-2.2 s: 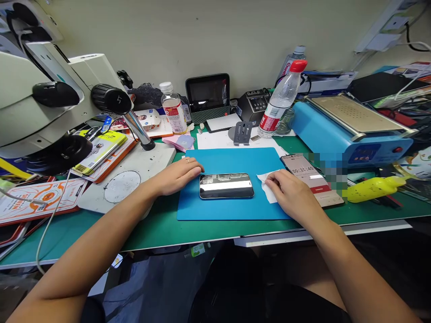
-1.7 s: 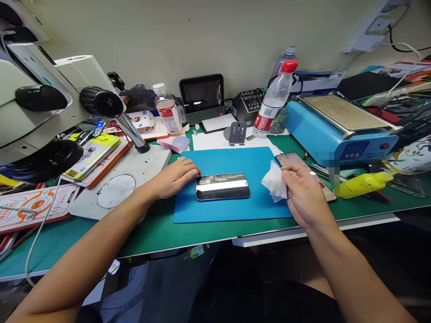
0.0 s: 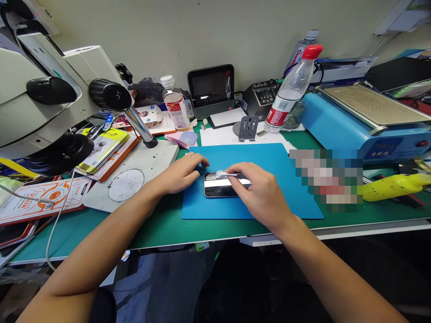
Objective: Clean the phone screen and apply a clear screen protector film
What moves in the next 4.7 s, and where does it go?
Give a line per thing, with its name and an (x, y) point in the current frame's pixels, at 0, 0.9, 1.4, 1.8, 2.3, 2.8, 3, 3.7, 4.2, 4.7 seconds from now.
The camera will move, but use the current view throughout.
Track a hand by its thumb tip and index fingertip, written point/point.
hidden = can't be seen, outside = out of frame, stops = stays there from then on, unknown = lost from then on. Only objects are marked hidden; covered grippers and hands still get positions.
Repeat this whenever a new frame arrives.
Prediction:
white cleaning wipe: (226, 175) (201, 205) (201, 198) (206, 183) (210, 176) (209, 175) (208, 180) (224, 183) (225, 176) (246, 172)
left hand: (195, 171)/(208, 168) (196, 169)/(207, 167) (197, 168)/(207, 168) (198, 169)/(207, 168) (198, 165)/(206, 166) (197, 160)/(203, 162) (198, 160)/(202, 163) (200, 162)/(204, 165) (201, 162)/(205, 165) (205, 165)/(208, 168)
right hand: (231, 176)/(224, 175) (206, 206)/(204, 212) (206, 201)/(204, 205) (215, 191)/(206, 187) (189, 212)/(202, 179) (190, 214)/(206, 178) (185, 224)/(202, 183) (195, 224)/(215, 185) (194, 211)/(219, 180) (222, 200)/(239, 173)

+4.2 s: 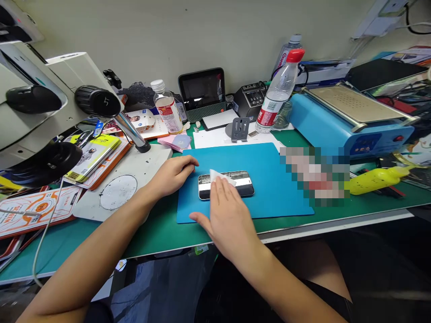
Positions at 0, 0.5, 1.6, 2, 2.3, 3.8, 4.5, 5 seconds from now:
white cleaning wipe: (219, 177) (239, 173) (229, 183) (227, 177) (229, 171) (238, 173) stops
left hand: (194, 165)/(198, 167) (198, 167)/(201, 170) (208, 203)/(213, 176) (206, 200)/(213, 176) stops
right hand: (189, 214)/(213, 181) (217, 201)/(232, 174) (214, 215)/(225, 187) (218, 205)/(223, 179) (222, 189)/(223, 173) (234, 190)/(235, 179) (237, 188)/(235, 179) (233, 189)/(231, 178)

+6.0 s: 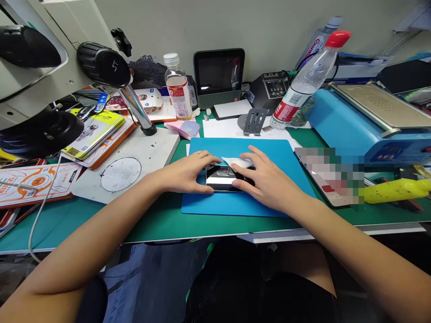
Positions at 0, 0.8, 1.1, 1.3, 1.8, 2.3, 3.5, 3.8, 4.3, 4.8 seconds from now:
white cleaning wipe: (236, 162) (234, 165) (245, 165) (261, 171) (260, 170) (245, 172) (251, 170) (252, 172) stops
right hand: (235, 182)/(231, 167) (226, 196)/(228, 169) (244, 181)/(241, 170) (268, 174)/(261, 177) (263, 168)/(260, 172) (242, 169)/(246, 172) (245, 170)/(248, 170) (242, 169)/(247, 171) (244, 169)/(249, 169) (245, 171)/(252, 171)

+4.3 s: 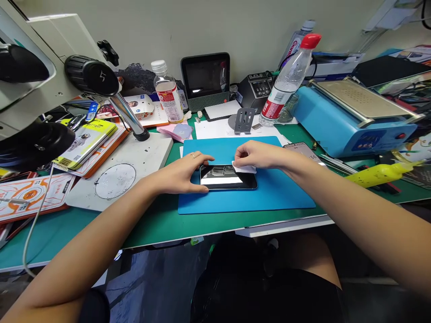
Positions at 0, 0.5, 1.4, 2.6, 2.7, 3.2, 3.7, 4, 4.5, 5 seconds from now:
white cleaning wipe: (244, 168) (247, 168) (240, 169) (237, 170) (236, 169) (241, 167) (250, 164) (250, 161) (262, 176) (257, 174)
left hand: (208, 191)/(216, 162) (208, 190)/(216, 162) (210, 191)/(206, 173) stops
right hand: (236, 167)/(241, 167) (237, 168)/(243, 167) (230, 167)/(236, 167) (229, 165)/(234, 168) (228, 165)/(232, 167) (231, 164)/(235, 165) (237, 162)/(240, 161) (237, 159)/(244, 161) (250, 169)/(258, 172) (249, 165)/(255, 167)

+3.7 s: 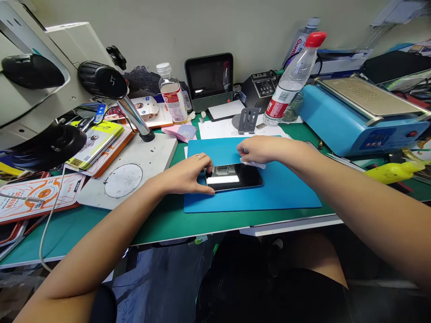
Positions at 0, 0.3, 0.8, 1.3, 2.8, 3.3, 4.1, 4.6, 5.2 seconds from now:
white cleaning wipe: (254, 163) (254, 161) (266, 176) (261, 173) (271, 195) (268, 190) (272, 194) (251, 173) (239, 169)
right hand: (241, 161)/(243, 161) (241, 158)/(247, 160) (254, 169)/(262, 171) (253, 165)/(259, 166) (259, 182)/(266, 187) (257, 178)/(264, 182) (259, 182)/(267, 186) (240, 169)/(242, 168) (230, 166)/(233, 165)

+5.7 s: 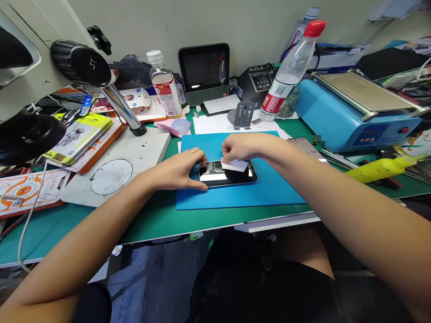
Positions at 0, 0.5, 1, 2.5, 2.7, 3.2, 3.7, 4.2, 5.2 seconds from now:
white cleaning wipe: (235, 165) (225, 164) (204, 168) (215, 161) (249, 167) (225, 165) (251, 164) (251, 162) (238, 166)
left hand: (209, 188)/(203, 170) (209, 191)/(207, 162) (209, 178)/(197, 158) (200, 147)/(191, 157) (211, 165)/(201, 161) (213, 191)/(210, 162) (213, 189)/(210, 164) stops
right hand: (225, 162)/(228, 160) (217, 162)/(219, 161) (201, 164)/(207, 168) (216, 156)/(219, 161) (244, 164)/(251, 171) (222, 157)/(228, 162) (239, 158)/(245, 159) (238, 159)/(243, 157) (229, 159)/(234, 160)

